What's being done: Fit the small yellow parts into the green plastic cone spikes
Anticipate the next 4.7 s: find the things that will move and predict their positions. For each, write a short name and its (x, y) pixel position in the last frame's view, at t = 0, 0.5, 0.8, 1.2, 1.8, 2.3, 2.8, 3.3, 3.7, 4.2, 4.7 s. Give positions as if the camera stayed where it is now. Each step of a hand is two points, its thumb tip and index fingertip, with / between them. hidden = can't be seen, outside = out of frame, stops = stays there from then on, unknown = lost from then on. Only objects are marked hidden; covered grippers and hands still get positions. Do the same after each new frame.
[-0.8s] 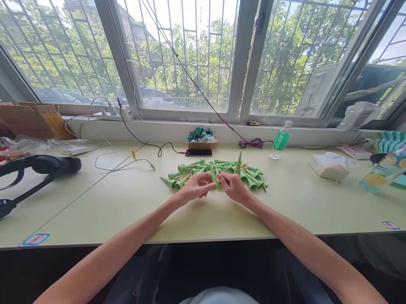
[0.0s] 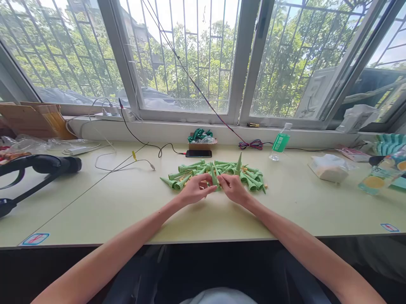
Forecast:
left hand: (218, 187)/(214, 186) (218, 189)/(217, 186) (218, 185)/(217, 178) (216, 178)/(214, 191) (218, 184)/(212, 185) (214, 174)/(214, 193) (218, 185)/(214, 189) stops

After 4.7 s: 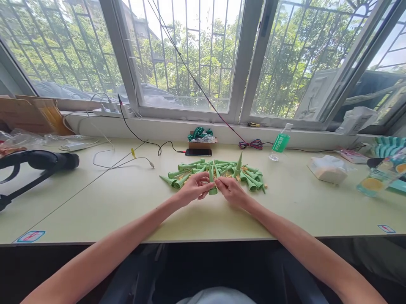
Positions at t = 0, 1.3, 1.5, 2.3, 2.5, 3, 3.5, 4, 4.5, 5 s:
left hand: (217, 184)/(213, 185) (218, 184)/(213, 186) (218, 184)/(212, 186) (219, 182)/(217, 183) (221, 188)/(218, 189) (217, 185)/(215, 185) (210, 188)/(208, 187) (202, 183)/(201, 182) (198, 180)/(201, 182) (194, 182)/(199, 183)
right hand: (216, 181)/(223, 190) (216, 182)/(226, 190) (216, 183)/(225, 190) (218, 177)/(222, 184) (216, 179)/(220, 181) (220, 176)/(227, 181) stops

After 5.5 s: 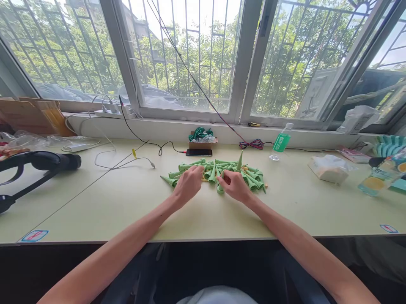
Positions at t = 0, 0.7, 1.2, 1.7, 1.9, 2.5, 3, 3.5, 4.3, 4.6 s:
green plastic cone spike: (219, 186) (219, 186) (219, 186) (219, 186) (219, 186) (219, 186) (219, 185) (217, 189) (206, 175) (206, 176)
small yellow part: (204, 173) (212, 174) (214, 178) (216, 178) (216, 178) hidden hidden hidden (218, 175) (215, 176)
left hand: (201, 174)/(205, 174) (213, 178)/(214, 177) (214, 181)/(217, 178) (213, 177)/(213, 181) (213, 177)/(212, 181) (212, 174)/(209, 176) (220, 188)/(220, 179) (220, 187)/(220, 184) (211, 173)/(208, 175) (212, 174)/(209, 176)
right hand: (219, 178)/(229, 183) (225, 172)/(225, 177) (217, 180)/(216, 184) (220, 176)/(221, 183) (219, 177)/(220, 183) (224, 172)/(224, 178) (223, 172)/(222, 177) (218, 178)/(218, 182) (220, 176)/(220, 178) (219, 179)/(214, 177)

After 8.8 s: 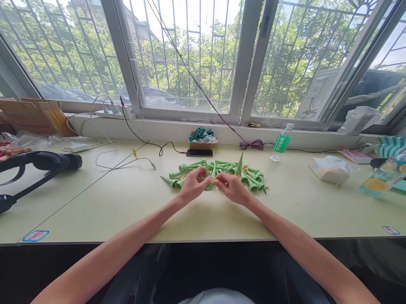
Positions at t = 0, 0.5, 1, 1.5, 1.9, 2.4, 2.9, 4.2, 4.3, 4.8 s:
right hand: (215, 182)/(216, 185) (214, 183)/(215, 183) (214, 183)/(215, 184) (214, 184)/(215, 183) (214, 183)/(215, 185) (214, 183)/(215, 185) (214, 183)/(215, 186) (214, 184)/(220, 192) stops

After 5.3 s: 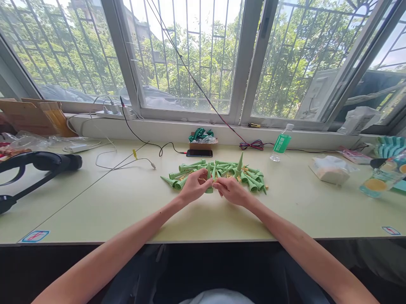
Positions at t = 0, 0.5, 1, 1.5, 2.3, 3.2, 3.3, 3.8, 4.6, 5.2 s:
green plastic cone spike: (209, 180) (209, 180) (209, 180) (209, 181) (210, 183) (210, 187) (210, 187) (210, 186) (211, 187) (217, 183)
left hand: (214, 179)/(210, 181) (215, 179)/(210, 182) (215, 178)/(210, 181) (215, 179)/(210, 181) (216, 179)/(212, 181) (218, 182)/(213, 186) (218, 182)/(213, 186) (217, 179)/(213, 185) (216, 178)/(219, 185) (215, 178)/(217, 180)
right hand: (214, 184)/(221, 193) (214, 183)/(221, 194) (215, 184)/(217, 189) (215, 184)/(220, 192) (215, 185)/(217, 189) (214, 187)/(218, 194) (214, 187)/(218, 195) (214, 189)/(215, 192) (211, 189)/(211, 189) (216, 186)/(224, 189)

